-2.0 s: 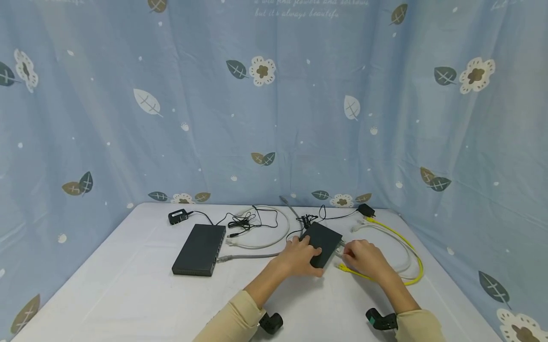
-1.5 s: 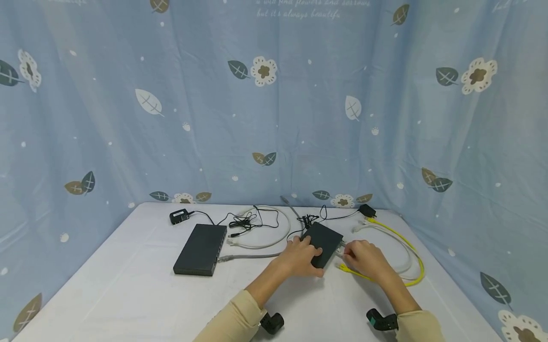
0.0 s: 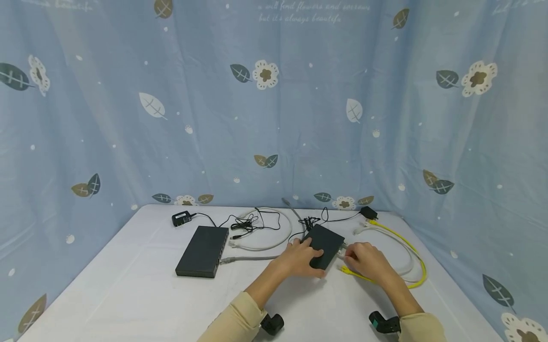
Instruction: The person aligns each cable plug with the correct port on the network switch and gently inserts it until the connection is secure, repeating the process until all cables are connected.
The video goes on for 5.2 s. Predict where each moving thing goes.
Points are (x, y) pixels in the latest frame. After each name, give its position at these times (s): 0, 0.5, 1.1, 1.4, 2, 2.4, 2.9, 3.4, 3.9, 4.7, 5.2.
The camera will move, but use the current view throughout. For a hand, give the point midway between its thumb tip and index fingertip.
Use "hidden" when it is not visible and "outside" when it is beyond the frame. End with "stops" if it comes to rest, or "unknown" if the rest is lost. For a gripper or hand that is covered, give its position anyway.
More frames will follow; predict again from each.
right hand: (346, 262) (345, 260) (345, 260) (345, 260) (347, 266) (346, 272) (350, 278) (349, 278) (348, 276) stops

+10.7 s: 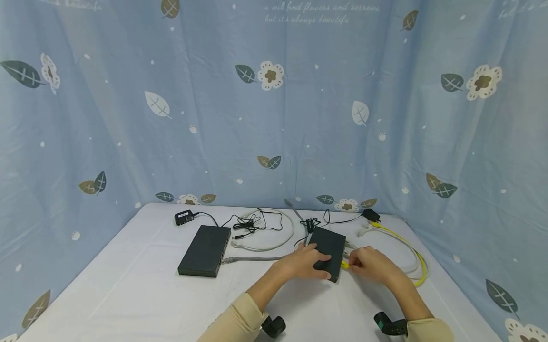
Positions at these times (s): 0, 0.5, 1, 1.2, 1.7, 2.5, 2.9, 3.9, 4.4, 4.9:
left hand: (330, 271) (326, 272) (327, 275) (325, 273) (317, 268) (259, 245) (228, 235) (214, 254) stops
right hand: (350, 273) (352, 273) (350, 272) (349, 272) (349, 271) (351, 267) (350, 267) (340, 257) (322, 250) (294, 247)

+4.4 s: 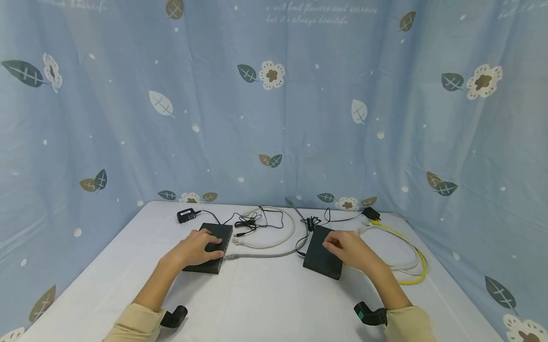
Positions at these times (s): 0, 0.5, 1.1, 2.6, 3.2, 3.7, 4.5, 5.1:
right hand: (323, 248) (295, 245) (269, 241) (259, 230) (259, 238) (249, 241) stops

